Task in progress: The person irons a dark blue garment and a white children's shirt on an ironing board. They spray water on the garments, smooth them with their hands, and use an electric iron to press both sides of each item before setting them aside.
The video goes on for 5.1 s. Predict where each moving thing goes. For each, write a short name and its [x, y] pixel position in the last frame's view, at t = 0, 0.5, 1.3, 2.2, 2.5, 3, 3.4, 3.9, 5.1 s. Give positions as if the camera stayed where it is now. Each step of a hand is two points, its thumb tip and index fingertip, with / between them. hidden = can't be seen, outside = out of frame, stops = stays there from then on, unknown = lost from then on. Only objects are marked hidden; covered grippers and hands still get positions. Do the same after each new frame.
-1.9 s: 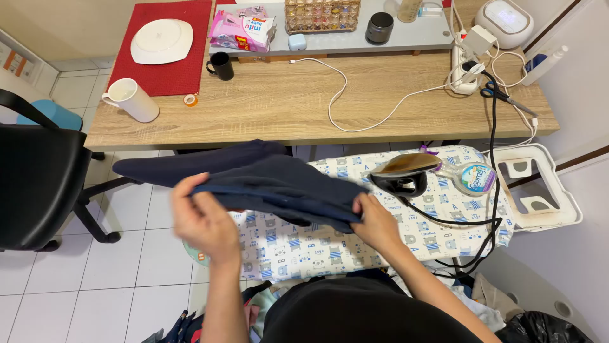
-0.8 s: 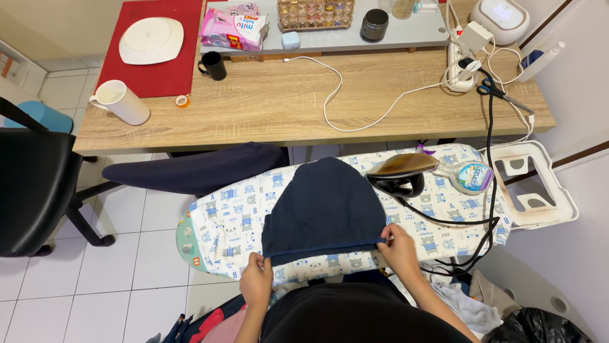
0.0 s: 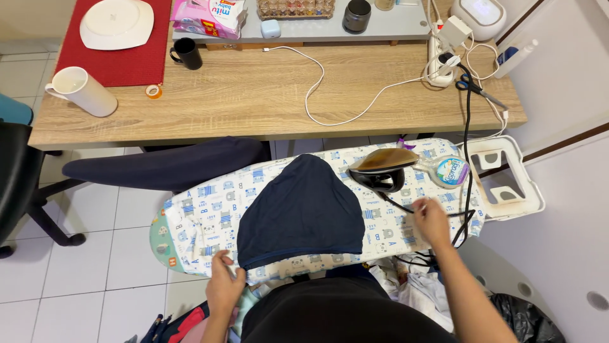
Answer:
dark blue garment: [303, 214] [303, 214] [303, 214] [303, 214] [303, 214] [303, 214] [287, 212] [294, 203] [295, 206]
clear spray bottle with purple nozzle: [443, 170] [445, 174] [397, 247] [257, 223] [202, 219] [206, 236] stops
black electric iron: [383, 170] [383, 170] [383, 170] [383, 170] [383, 170] [328, 227] [344, 200] [307, 229] [339, 216]
left hand: [240, 270]/[225, 253] [274, 235]/[270, 219] [245, 229]/[238, 215] [272, 239]/[250, 222] [224, 235]/[191, 224] [254, 211]/[247, 199] [222, 201]/[220, 196] [255, 245]/[240, 235] [243, 252]/[245, 249]
right hand: [416, 209]/[415, 206] [409, 180]/[416, 153] [383, 252]/[385, 249] [328, 227]/[338, 211] [381, 193]/[400, 182] [317, 225]/[332, 215] [328, 197]/[348, 193] [293, 234]/[309, 221] [328, 222]/[339, 211]

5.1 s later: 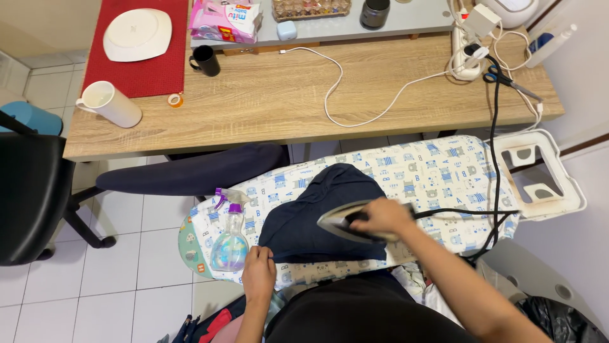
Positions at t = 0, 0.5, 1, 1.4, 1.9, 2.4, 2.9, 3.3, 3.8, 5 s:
dark blue garment: [319, 212] [311, 220] [314, 220] [320, 204] [324, 214] [328, 214] [328, 217] [334, 236] [349, 253] [360, 202]
black electric iron: [364, 221] [326, 189] [301, 208] [312, 237] [411, 217] [451, 215] stops
left hand: [268, 259]/[270, 256] [267, 261]/[271, 257] [263, 259]/[265, 258] [263, 258]/[264, 248] [323, 252]/[324, 236] [345, 248]/[344, 243] [356, 231]/[346, 206] [315, 202]/[316, 195] [302, 213]/[300, 207] [279, 238]/[284, 233]
right hand: [352, 228]/[363, 216] [307, 184]/[328, 179] [288, 211]/[307, 202] [300, 246]/[318, 233] [403, 206]/[421, 212] [399, 230]/[408, 218] [363, 224]/[352, 211] [337, 229]/[343, 212] [364, 241]/[359, 225] [454, 234]/[432, 226]

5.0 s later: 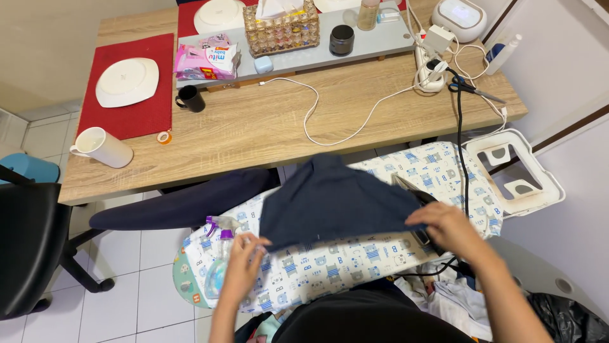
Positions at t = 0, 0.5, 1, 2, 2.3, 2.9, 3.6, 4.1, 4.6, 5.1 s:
black electric iron: [423, 210] [417, 208] [370, 235] [330, 233] [311, 241] [353, 211] [334, 197] [394, 230] [336, 240] [381, 245]
left hand: [264, 251]/[269, 245] [287, 261]/[279, 250] [279, 234]/[275, 230] [287, 271]/[267, 262] [283, 271]/[262, 265] [307, 269]/[306, 252] [300, 259]/[293, 239] [306, 237]/[298, 215] [273, 223]/[272, 221] [280, 230]/[281, 225]
right hand: [430, 227]/[409, 222] [422, 199]/[437, 194] [358, 234]/[375, 227] [321, 242]/[339, 230] [303, 253]/[318, 239] [340, 202]/[358, 203] [323, 184]/[342, 190] [383, 223]/[396, 218] [325, 250]/[343, 240] [372, 251]/[389, 243]

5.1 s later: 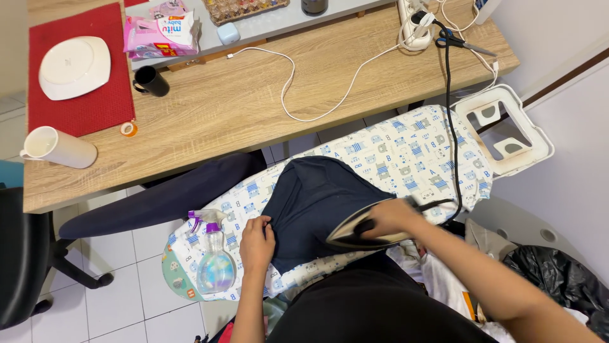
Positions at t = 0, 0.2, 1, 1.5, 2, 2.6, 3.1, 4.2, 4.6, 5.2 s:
dark blue garment: [322, 208] [322, 208] [322, 208] [330, 207] [322, 223] [317, 227] [259, 288] outside outside outside
black electric iron: [373, 227] [386, 222] [404, 197] [434, 186] [434, 186] [434, 186] [434, 186] [434, 186] [428, 182] [425, 156]
left hand: [268, 226]/[268, 221] [268, 229]/[268, 222] [313, 250]/[314, 234] [304, 256]/[311, 247] [283, 275]/[294, 267] [270, 275]/[277, 260] outside outside [296, 301]/[288, 284] [369, 259]/[371, 242]
right hand: [365, 238]/[382, 227] [377, 234]/[393, 222] [394, 188]/[414, 189] [392, 245]/[379, 228] [408, 252]/[396, 239] [380, 254]/[368, 244] [294, 221]/[291, 221] [238, 332]/[220, 319] [412, 191]/[418, 172] [438, 158]/[449, 146]

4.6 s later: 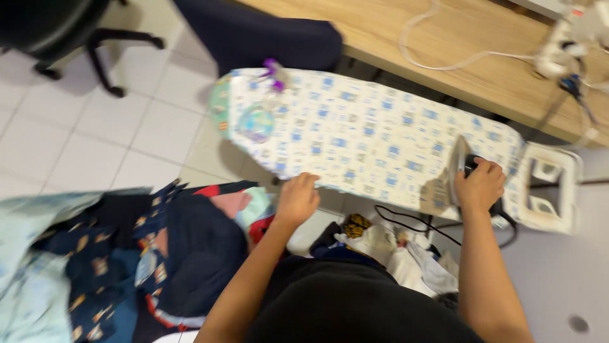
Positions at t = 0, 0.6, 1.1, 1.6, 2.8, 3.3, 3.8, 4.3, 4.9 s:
black electric iron: [470, 179] [502, 149] [542, 149] [579, 129] outside stops
white children's shirt with colorful print: [407, 267] [407, 267] [407, 267] [407, 267] [409, 257] [409, 297] [399, 214] [399, 62] [344, 157]
left hand: [314, 194]/[315, 178] [393, 200]/[403, 188] [404, 199]/[416, 186] [423, 201]/[436, 191] [426, 259]/[422, 250] [459, 262]/[456, 269] [401, 189]/[411, 203] outside [305, 133]/[301, 127]
right hand: [458, 174]/[475, 160] [503, 156]/[519, 152] [504, 170]/[517, 168] [512, 172]/[526, 165] [439, 280]/[439, 273] [449, 265]/[444, 250] [484, 170]/[507, 157] [586, 1]/outside [424, 179]/[428, 171]

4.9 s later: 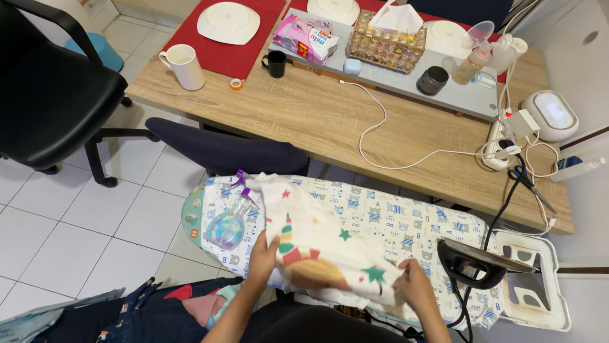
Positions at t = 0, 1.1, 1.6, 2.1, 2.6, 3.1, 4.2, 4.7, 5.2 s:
white children's shirt with colorful print: [324, 248] [376, 178] [415, 187] [470, 194] [402, 173] [414, 199] [341, 261] [343, 254] [351, 253]
left hand: [278, 235]/[276, 228] [314, 165]/[365, 184] [407, 216]/[412, 215] [376, 192]/[396, 192] [286, 75]/[291, 74] [254, 172]/[239, 176] [285, 222]/[277, 217] [287, 189]/[292, 193] [309, 204]/[315, 189]
right hand: [399, 278]/[403, 269] [451, 141]/[480, 74] [491, 214]/[563, 55] outside [598, 111]/outside [605, 323]/[597, 299] [369, 242]/[363, 234] [296, 205]/[297, 198] [323, 193]/[328, 188]

